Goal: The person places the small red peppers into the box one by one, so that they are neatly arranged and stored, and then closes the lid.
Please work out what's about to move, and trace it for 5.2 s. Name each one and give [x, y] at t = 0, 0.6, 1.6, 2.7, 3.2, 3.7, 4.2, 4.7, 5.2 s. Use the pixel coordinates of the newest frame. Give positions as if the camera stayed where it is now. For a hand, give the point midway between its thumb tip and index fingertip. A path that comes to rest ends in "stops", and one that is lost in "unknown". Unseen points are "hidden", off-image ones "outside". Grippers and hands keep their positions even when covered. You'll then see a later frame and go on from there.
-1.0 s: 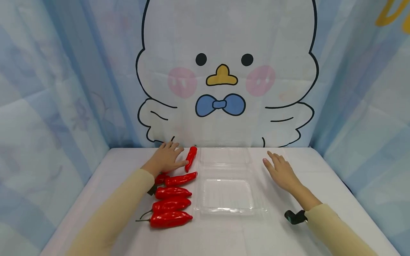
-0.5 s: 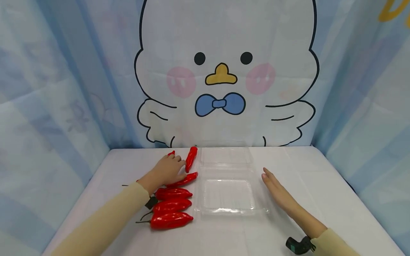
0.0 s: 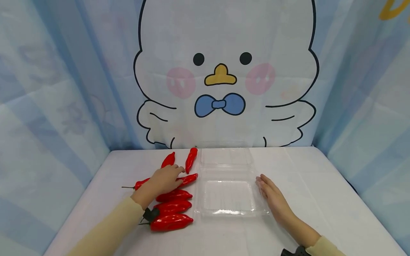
red chili pepper: [184, 181] [184, 181] [183, 180] [184, 174] [194, 179] [204, 182] [215, 185] [226, 189] [234, 196]
left hand: [186, 179] [186, 182] [185, 182] [184, 178] [194, 182] [204, 184] [215, 188] [224, 192] [232, 197]

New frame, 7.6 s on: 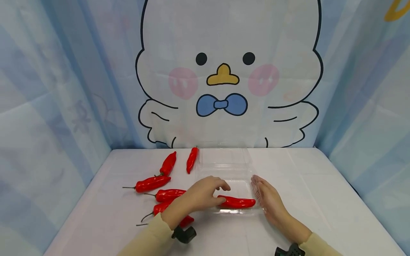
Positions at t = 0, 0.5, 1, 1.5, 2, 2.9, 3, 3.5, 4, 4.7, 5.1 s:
red chili pepper: [171, 195] [171, 195] [171, 195] [171, 195] [171, 195] [179, 195] [179, 195] [178, 194] [178, 191] [185, 189] [191, 189]
left hand: [228, 195] [209, 190] [190, 191] [174, 191] [172, 192] [173, 196] [173, 196] [172, 194] [173, 190] [177, 189] [182, 189]

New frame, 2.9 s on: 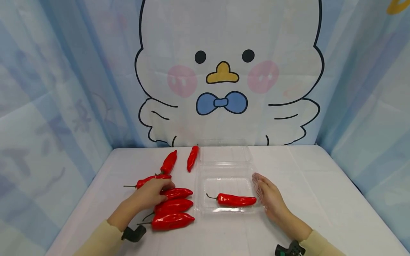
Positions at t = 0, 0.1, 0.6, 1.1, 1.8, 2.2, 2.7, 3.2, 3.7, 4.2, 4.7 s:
red chili pepper: [176, 193] [175, 193] [174, 192] [174, 189] [179, 187] [184, 186] [191, 186] [199, 184] [208, 183] [217, 184] [227, 189]
left hand: [174, 195] [174, 195] [173, 193] [173, 189] [178, 187] [182, 187] [189, 187] [198, 185] [207, 184] [217, 184] [226, 188]

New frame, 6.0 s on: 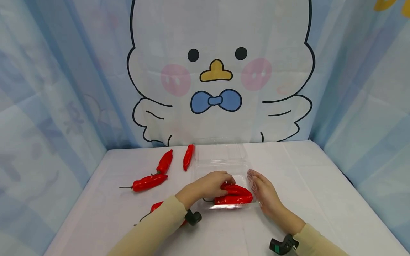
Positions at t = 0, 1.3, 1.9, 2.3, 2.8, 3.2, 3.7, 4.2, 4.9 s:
red chili pepper: [157, 206] [157, 206] [157, 206] [157, 206] [173, 205] [172, 204] [171, 201] [171, 201] [170, 192]
left hand: [232, 188] [224, 190] [197, 193] [187, 196] [175, 204] [172, 204] [172, 204] [172, 203] [171, 194]

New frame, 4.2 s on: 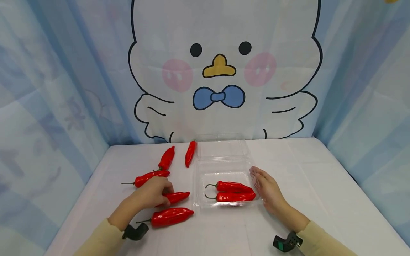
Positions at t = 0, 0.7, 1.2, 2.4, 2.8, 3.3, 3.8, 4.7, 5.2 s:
red chili pepper: [174, 198] [173, 189] [180, 182] [214, 174] [218, 175] [225, 176] [232, 178] [237, 179] [235, 178]
left hand: [174, 200] [173, 190] [181, 184] [214, 173] [218, 174] [225, 175] [230, 175] [236, 179] [231, 178]

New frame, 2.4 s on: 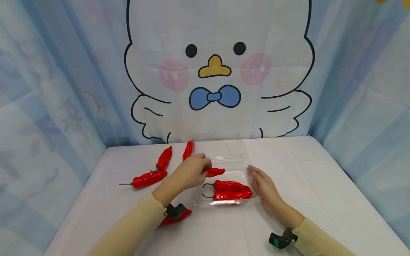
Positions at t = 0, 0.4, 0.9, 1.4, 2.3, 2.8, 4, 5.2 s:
red chili pepper: [210, 172] [214, 174] [222, 175] [229, 176] [234, 177] [232, 177] [229, 176] [229, 176]
left hand: [211, 172] [215, 173] [222, 174] [227, 174] [233, 178] [228, 176] [193, 180] [175, 210]

